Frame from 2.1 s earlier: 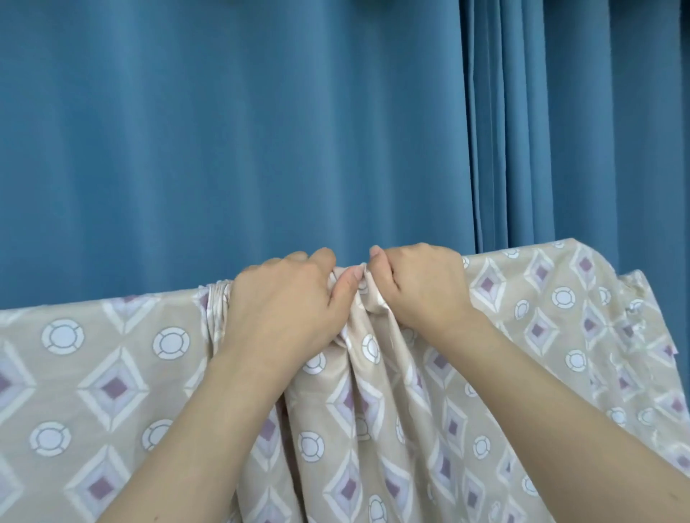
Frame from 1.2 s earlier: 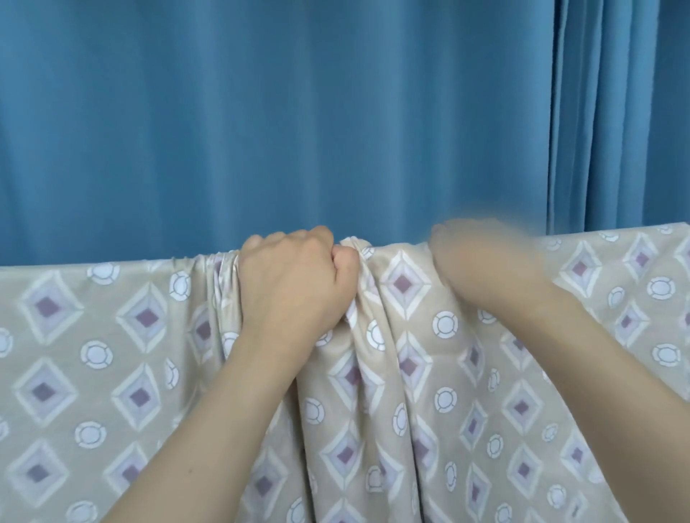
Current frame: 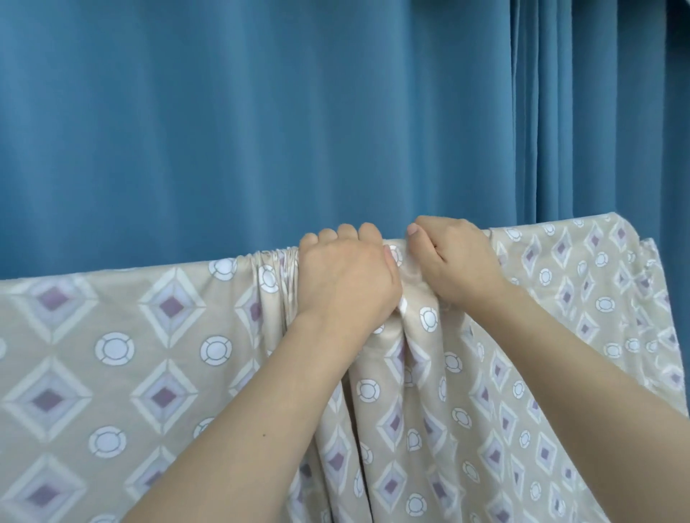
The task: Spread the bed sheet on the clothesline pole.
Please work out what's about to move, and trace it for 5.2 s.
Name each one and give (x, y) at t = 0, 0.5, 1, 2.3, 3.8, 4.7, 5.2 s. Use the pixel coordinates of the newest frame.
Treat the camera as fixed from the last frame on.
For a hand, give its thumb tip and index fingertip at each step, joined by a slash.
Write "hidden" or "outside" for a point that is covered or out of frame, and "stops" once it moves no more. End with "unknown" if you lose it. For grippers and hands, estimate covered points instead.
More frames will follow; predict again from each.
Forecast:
beige bed sheet with purple diamond pattern: (372, 388) (340, 376) (300, 369) (181, 433) (153, 446) (165, 452) (146, 460)
left hand: (379, 247)/(357, 258) (332, 228)/(327, 241) (171, 184)/(179, 199) (125, 262)/(146, 261) (9, 247)/(24, 252) (108, 266)/(117, 270) (100, 295)/(131, 273)
right hand: (416, 224)/(434, 252) (407, 221)/(419, 256) (401, 222)/(412, 256) (299, 230)/(321, 271) (255, 222)/(283, 259) (259, 222)/(285, 263) (251, 224)/(274, 272)

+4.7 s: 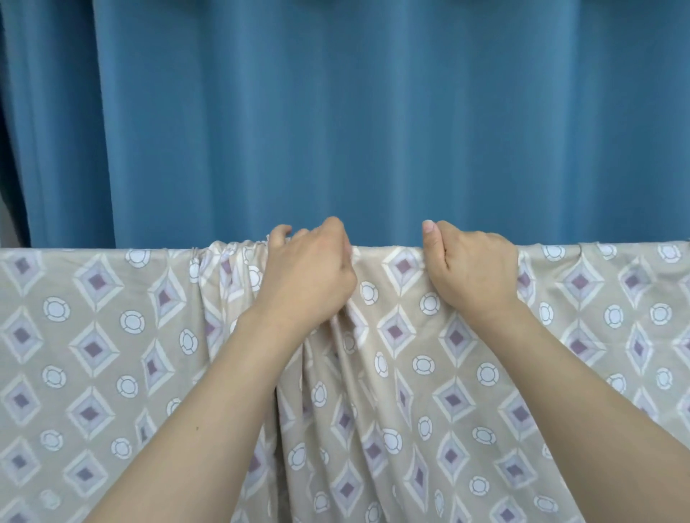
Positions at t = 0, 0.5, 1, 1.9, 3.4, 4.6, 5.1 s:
beige bed sheet with purple diamond pattern: (361, 383) (348, 385) (349, 378) (234, 371) (244, 382) (231, 391) (229, 403)
left hand: (334, 246)/(338, 249) (330, 265)/(342, 252) (314, 253)/(299, 262) (192, 250)/(198, 252) (111, 218)/(123, 201) (155, 231)/(170, 214) (172, 241)/(162, 265)
right hand: (439, 220)/(453, 256) (428, 222)/(444, 262) (384, 220)/(404, 263) (316, 230)/(331, 266) (295, 230)/(313, 265) (307, 210)/(327, 256) (305, 223)/(317, 263)

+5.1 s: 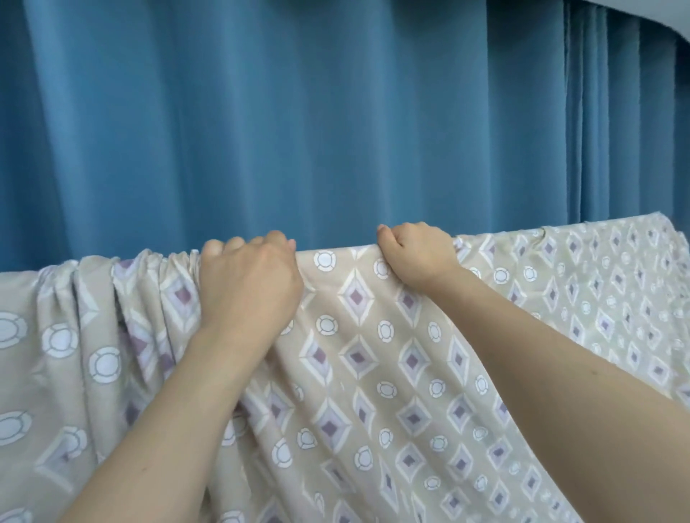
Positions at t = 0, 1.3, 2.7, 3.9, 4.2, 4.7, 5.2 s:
beige bed sheet with purple diamond pattern: (367, 388) (152, 441) (146, 465) (204, 410) (205, 413) (241, 405) (250, 406)
left hand: (279, 245)/(273, 270) outside outside outside outside (27, 256)/(47, 255) (96, 244)/(100, 254)
right hand: (386, 222)/(404, 255) (65, 253)/(147, 282) (121, 242)/(162, 281) (129, 233)/(161, 271) (150, 221)/(182, 259) (218, 220)/(249, 266) (275, 211)/(296, 257)

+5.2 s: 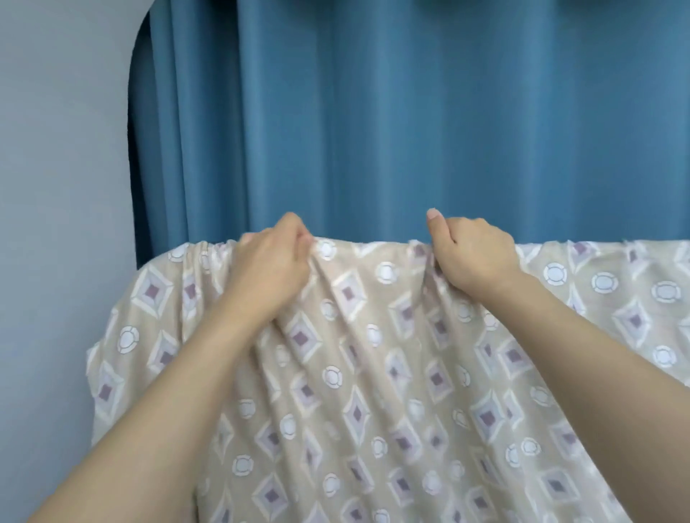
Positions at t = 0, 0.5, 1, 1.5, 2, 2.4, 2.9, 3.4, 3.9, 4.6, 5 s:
beige bed sheet with purple diamond pattern: (399, 383) (401, 379) (330, 388) (310, 407) (335, 389) (311, 414) (287, 436) (253, 455) (277, 452) (272, 478) (289, 437)
left hand: (294, 231)/(294, 239) (295, 224)/(276, 235) (159, 264)/(173, 270) (89, 372)/(89, 375) (203, 252)/(211, 266) (127, 381)/(161, 390) (145, 481)/(159, 464) outside/(6, 434) outside (122, 511)/outside (144, 397)/(137, 370)
right hand: (433, 208)/(447, 253) (445, 222)/(462, 264) (239, 227)/(265, 258) (255, 237)/(281, 255) (276, 225)/(304, 260) (168, 300)/(172, 260) (174, 302)/(183, 277) (166, 309)/(178, 288) (142, 407)/(176, 375) (134, 415)/(158, 381) (175, 339)/(154, 282)

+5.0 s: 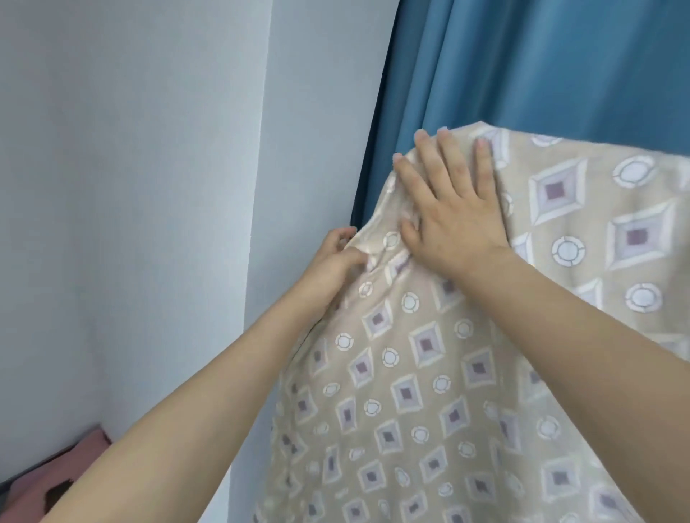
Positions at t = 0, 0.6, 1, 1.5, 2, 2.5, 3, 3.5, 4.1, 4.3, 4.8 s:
beige bed sheet with purple diamond pattern: (485, 350) (536, 320) (570, 324) outside outside outside outside outside outside hidden hidden
left hand: (372, 257)/(366, 235) (374, 147)/(379, 172) (499, 125)/(495, 140) outside outside outside outside unknown
right hand: (410, 217)/(409, 156) (522, 120)/(542, 148) (592, 125)/(620, 170) outside outside outside unknown

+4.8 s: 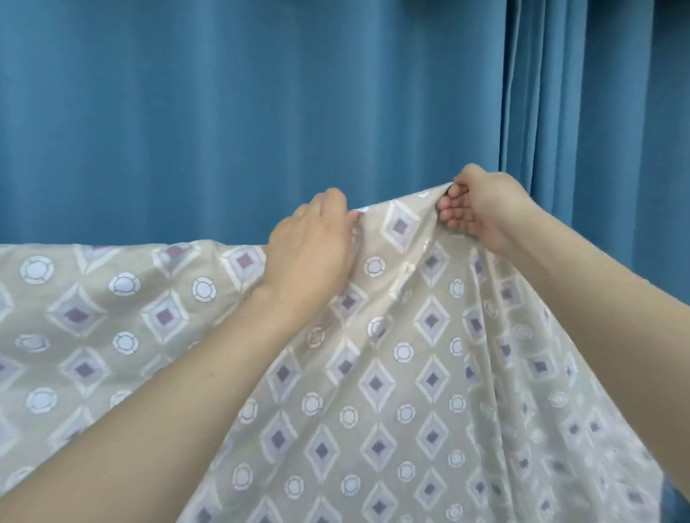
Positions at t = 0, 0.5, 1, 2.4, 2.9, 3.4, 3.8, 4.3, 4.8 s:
beige bed sheet with purple diamond pattern: (345, 377) (357, 375) (405, 373) (554, 376) (526, 373) (559, 413) (576, 414) (596, 408) (625, 441)
left hand: (349, 207)/(334, 221) (356, 219)/(319, 257) (486, 254)/(460, 250) (582, 233)/(553, 247) outside/(650, 400) (687, 437)/(668, 443) (689, 439)/(668, 438) (687, 420)/outside (678, 343)/(686, 358)
right hand: (458, 188)/(451, 196) (398, 237)/(416, 264) (544, 241)/(539, 249) (652, 305)/(633, 306) (655, 335)/(652, 347) (649, 368)/(645, 363) (672, 351)/(656, 370) (683, 367)/outside (684, 384)/(669, 362)

